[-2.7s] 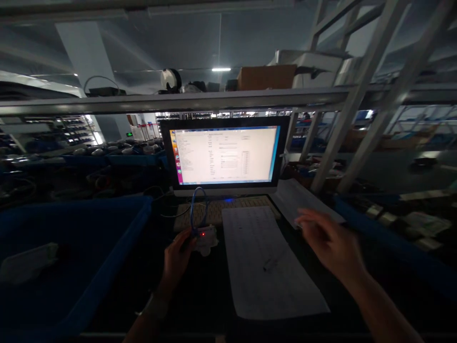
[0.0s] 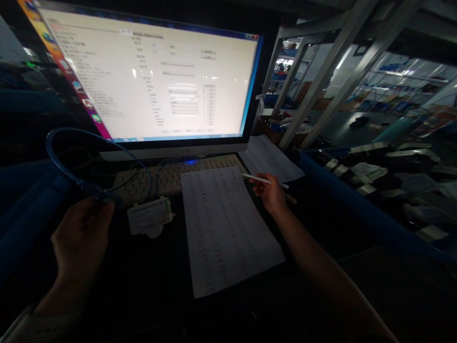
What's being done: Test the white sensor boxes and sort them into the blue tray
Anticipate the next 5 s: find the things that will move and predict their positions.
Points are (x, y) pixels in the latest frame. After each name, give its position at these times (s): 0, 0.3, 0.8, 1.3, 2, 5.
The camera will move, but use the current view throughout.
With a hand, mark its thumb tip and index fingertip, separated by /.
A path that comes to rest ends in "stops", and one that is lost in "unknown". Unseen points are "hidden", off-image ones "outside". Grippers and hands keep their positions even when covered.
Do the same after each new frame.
blue cable: (57, 131) (62, 132) (66, 135) (69, 138) (69, 138) (140, 174)
white pen: (266, 181) (273, 180) (270, 167) (262, 164) (268, 165) (305, 237)
paper record sheet: (227, 227) (227, 227) (227, 227) (227, 227) (227, 227) (211, 256)
left hand: (115, 206)/(109, 201) (117, 199)/(108, 195) (120, 204)/(114, 200) (120, 205)/(112, 202) (121, 205)/(114, 200) (196, 233)/(205, 231)
right hand: (266, 171)/(257, 176) (273, 170)/(273, 181) (290, 167)/(266, 166) (294, 168)/(272, 163) (295, 168)/(275, 162) (297, 236)/(289, 220)

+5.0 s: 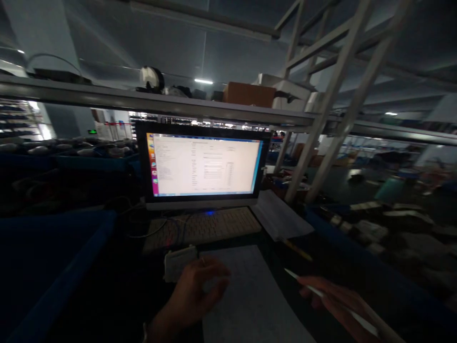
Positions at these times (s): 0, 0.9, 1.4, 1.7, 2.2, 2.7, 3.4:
white pen: (328, 300) (285, 265) stops
yellow marker: (298, 251) (290, 253) (287, 254) (293, 254) (294, 251) (291, 251) (284, 250)
left hand: (227, 281)/(233, 282) (253, 302)/(249, 304) (252, 299)/(250, 302) (252, 315)/(248, 311) (249, 310)/(249, 305) stops

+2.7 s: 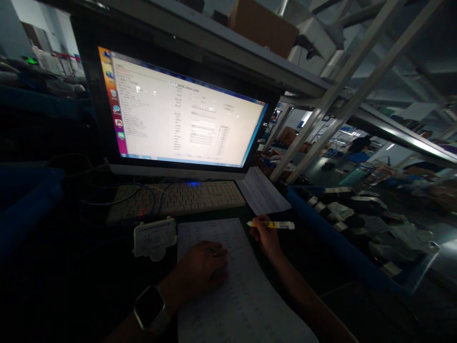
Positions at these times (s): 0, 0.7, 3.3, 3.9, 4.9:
white sensor box: hidden hidden hidden (341, 209) (143, 275)
yellow marker: (271, 225) (264, 223) (233, 230) stops
left hand: (225, 275)/(225, 271) (224, 275)/(225, 271) (211, 275)/(223, 268) (220, 267)/(227, 260) (95, 297)/(100, 271)
right hand: (253, 218)/(256, 223) (245, 224)/(253, 230) outside (330, 204)/(342, 208) (167, 281)/(149, 246)

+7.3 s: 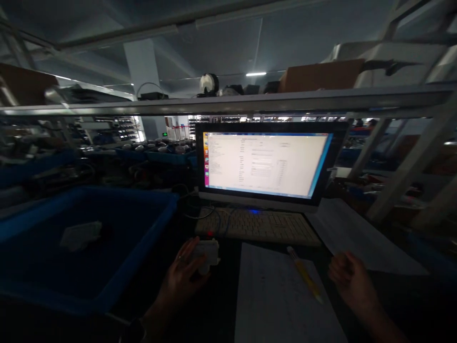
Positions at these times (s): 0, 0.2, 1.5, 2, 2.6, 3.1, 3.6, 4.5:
left hand: (203, 268)/(205, 256) (203, 269)/(205, 256) (207, 274)/(205, 257) (207, 275)/(205, 258) (206, 273)/(205, 257) (205, 272)/(205, 257) (205, 272)/(205, 257) (202, 272)/(197, 241)

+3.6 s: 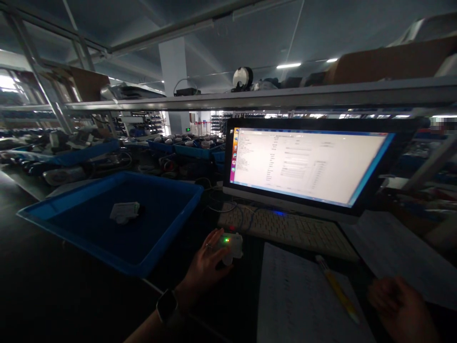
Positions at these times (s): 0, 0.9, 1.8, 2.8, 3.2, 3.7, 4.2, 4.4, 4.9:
white sensor box: (230, 247) (230, 246) (245, 259) stops
blue cable: (240, 211) (240, 211) (240, 211) (206, 192) (253, 192) (249, 193) (254, 199) stops
left hand: (228, 262)/(230, 248) (225, 261)/(223, 232) (217, 234)/(224, 228) (223, 239)/(218, 233) (238, 245)/(238, 239) (237, 249)/(237, 241) (237, 255)/(238, 245) stops
right hand: (387, 262)/(391, 295) (388, 262)/(392, 295) (388, 269)/(391, 294) (385, 269)/(391, 293) (387, 270)/(389, 293) (436, 285)/(434, 312) outside outside outside

